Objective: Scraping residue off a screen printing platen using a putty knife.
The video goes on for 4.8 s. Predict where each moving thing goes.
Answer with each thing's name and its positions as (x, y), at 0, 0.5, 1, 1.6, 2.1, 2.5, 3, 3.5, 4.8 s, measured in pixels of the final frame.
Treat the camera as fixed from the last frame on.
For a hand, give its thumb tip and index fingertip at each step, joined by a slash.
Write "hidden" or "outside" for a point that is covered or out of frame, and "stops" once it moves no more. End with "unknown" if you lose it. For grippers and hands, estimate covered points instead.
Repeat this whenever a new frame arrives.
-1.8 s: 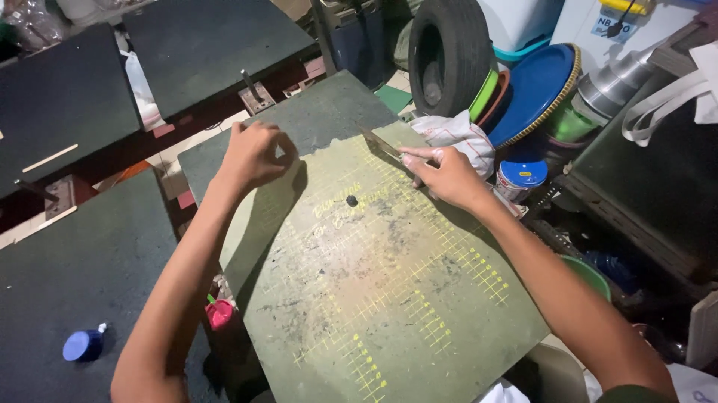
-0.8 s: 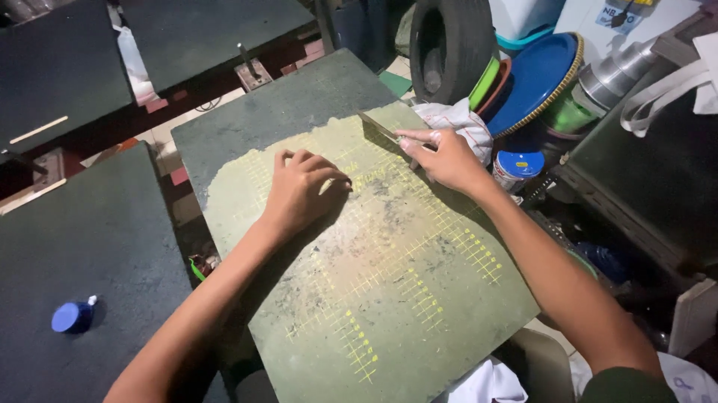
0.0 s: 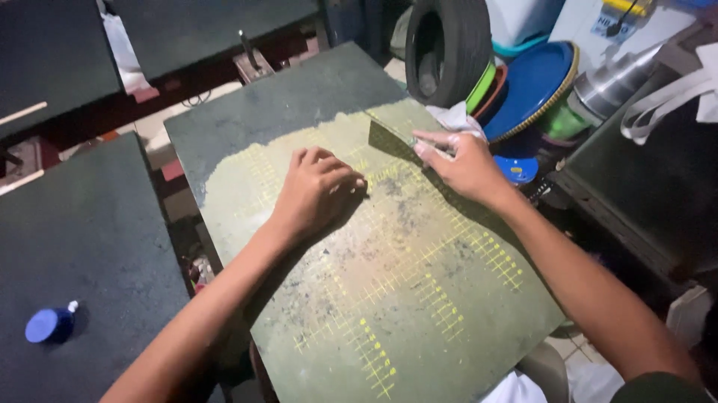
metal putty knife with paint-crusted handle: (408, 139) (410, 137) (411, 136) (408, 137) (402, 143) (400, 141) (400, 141) (455, 91) (417, 98)
small black ball of residue: (363, 187) hidden hidden hidden hidden hidden hidden hidden (360, 161)
left hand: (357, 187)/(360, 181) (358, 180)/(360, 170) (363, 178)/(354, 179) (360, 178)/(355, 175) (353, 183)/(356, 176) (355, 178)/(357, 167) (355, 175)/(361, 167) (356, 178)/(360, 163) (355, 175)/(357, 151)
right hand: (419, 153)/(414, 136) (420, 157)/(418, 136) (421, 156)/(418, 136) (420, 153)/(412, 138) (419, 164)/(414, 141) (418, 163)/(412, 137) (420, 161)/(415, 134) (467, 119)/(473, 87) (431, 116)/(424, 99)

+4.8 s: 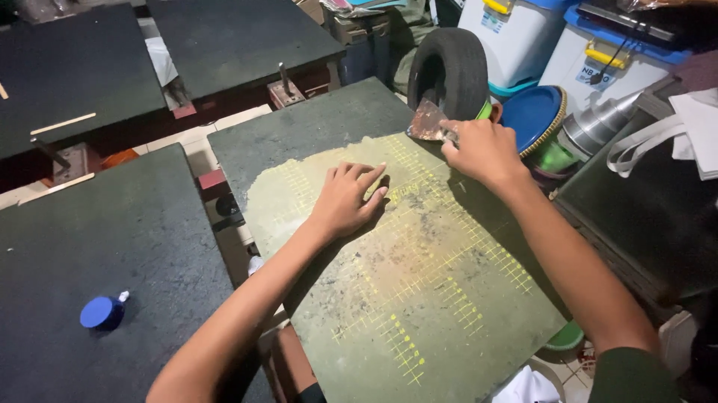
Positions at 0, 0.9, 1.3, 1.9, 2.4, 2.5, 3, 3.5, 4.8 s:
metal putty knife with paint-crusted handle: (438, 129) (444, 123) (442, 124) (444, 124) (444, 125) (445, 124) (444, 125) (444, 125) (421, 132)
left hand: (384, 192)/(385, 171) (374, 168)/(372, 160) (385, 132)/(389, 128) (388, 136)/(386, 129) (398, 116)/(389, 113) (392, 116)/(381, 115) (371, 175)/(359, 175) (384, 187)/(384, 184) (348, 187)/(335, 159)
right hand: (450, 144)/(443, 131) (458, 124)/(452, 122) (457, 120)/(455, 127) (456, 120)/(461, 128) (456, 119)/(460, 125) (457, 121)/(459, 124) (458, 123)/(456, 119) (456, 124)/(452, 120) (442, 132)/(434, 119)

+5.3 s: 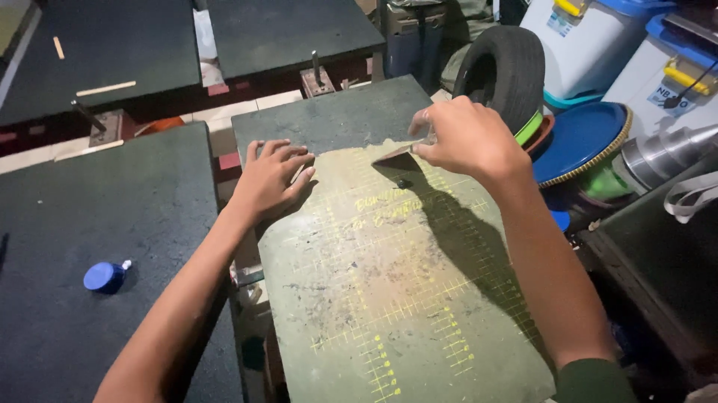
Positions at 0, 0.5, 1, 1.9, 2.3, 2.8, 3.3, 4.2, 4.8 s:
metal putty knife with paint-crusted handle: (411, 147) (397, 142) (373, 155) (330, 163) (315, 167) (306, 160) (309, 158) (311, 174) (310, 176)
left hand: (312, 172)/(313, 159) (308, 168)/(307, 162) (295, 168)/(302, 152) (284, 166)/(293, 158) stops
right hand: (421, 148)/(415, 128) (410, 144)/(405, 123) (382, 157)/(377, 146) (342, 181)/(347, 182) (336, 172)/(343, 175) (335, 165)/(341, 173) (333, 163)/(330, 168) (334, 172)/(340, 175) (333, 171)/(336, 177)

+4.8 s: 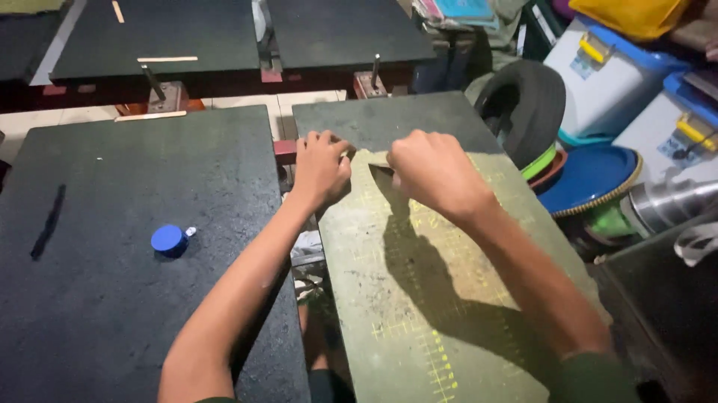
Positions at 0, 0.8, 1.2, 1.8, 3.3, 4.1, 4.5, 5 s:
metal putty knife with paint-crusted handle: (384, 168) (380, 155) (381, 166) (385, 161) (381, 151) (383, 148) (376, 163) (531, 47)
right hand: (408, 167)/(410, 173) (404, 169)/(407, 171) (404, 171)/(407, 171) (407, 167)/(412, 168) (404, 174)/(394, 171) (410, 172)/(410, 172) (398, 169)/(391, 167) (537, 59)/(537, 44)

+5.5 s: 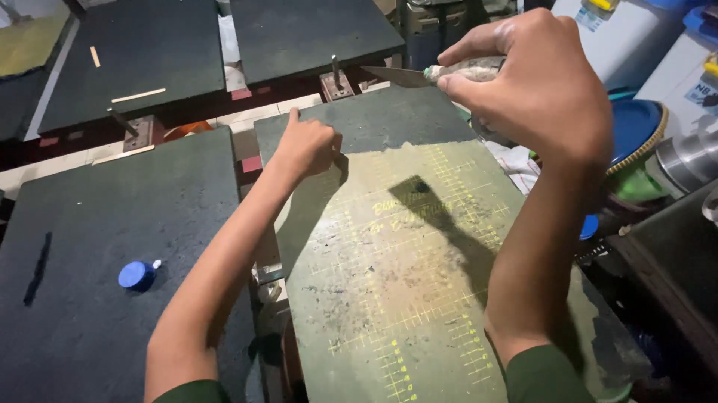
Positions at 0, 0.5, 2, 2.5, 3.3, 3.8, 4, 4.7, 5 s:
metal putty knife with paint-crusted handle: (430, 76) (431, 91) (456, 96) (452, 104) (453, 107) (452, 110) (454, 112) stops
left hand: (330, 151)/(329, 157) (348, 158)/(329, 155) (330, 150)/(332, 145) (333, 156)/(326, 159) (339, 157)/(325, 156) (338, 152)/(328, 155) (337, 148)/(325, 161) (338, 144)/(327, 155) (336, 137)/(336, 140)
right hand: (446, 75)/(440, 70) (445, 92)/(440, 84) (463, 95)/(467, 78) (459, 102)/(465, 83) (455, 104)/(464, 84) (456, 111)/(462, 92) (457, 110)/(465, 92) (458, 113)/(464, 95) (461, 117)/(464, 99)

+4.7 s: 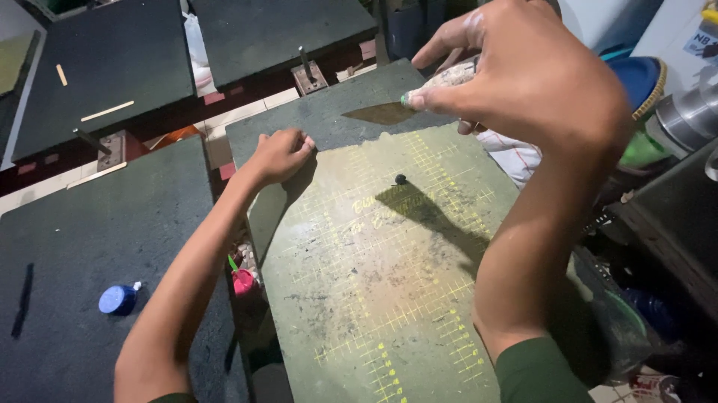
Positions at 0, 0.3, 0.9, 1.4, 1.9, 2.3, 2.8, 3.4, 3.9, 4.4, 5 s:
left hand: (311, 141)/(302, 152) (306, 133)/(308, 136) (317, 149)/(304, 154) (325, 139)/(323, 143) (316, 119)/(311, 125) (315, 154)/(318, 137) (317, 152)/(321, 151) (335, 146)/(327, 148) (314, 153)/(317, 153) (322, 154)/(317, 148) (308, 136)/(300, 151)
right hand: (409, 101)/(417, 79) (412, 105)/(417, 84) (407, 107)/(415, 81) (421, 101)/(426, 72) (425, 101)/(431, 70) (417, 108)/(423, 78) (420, 107)/(421, 79) (423, 101)/(421, 74) (420, 106)/(419, 76) (414, 111)/(418, 80) (424, 106)/(422, 74)

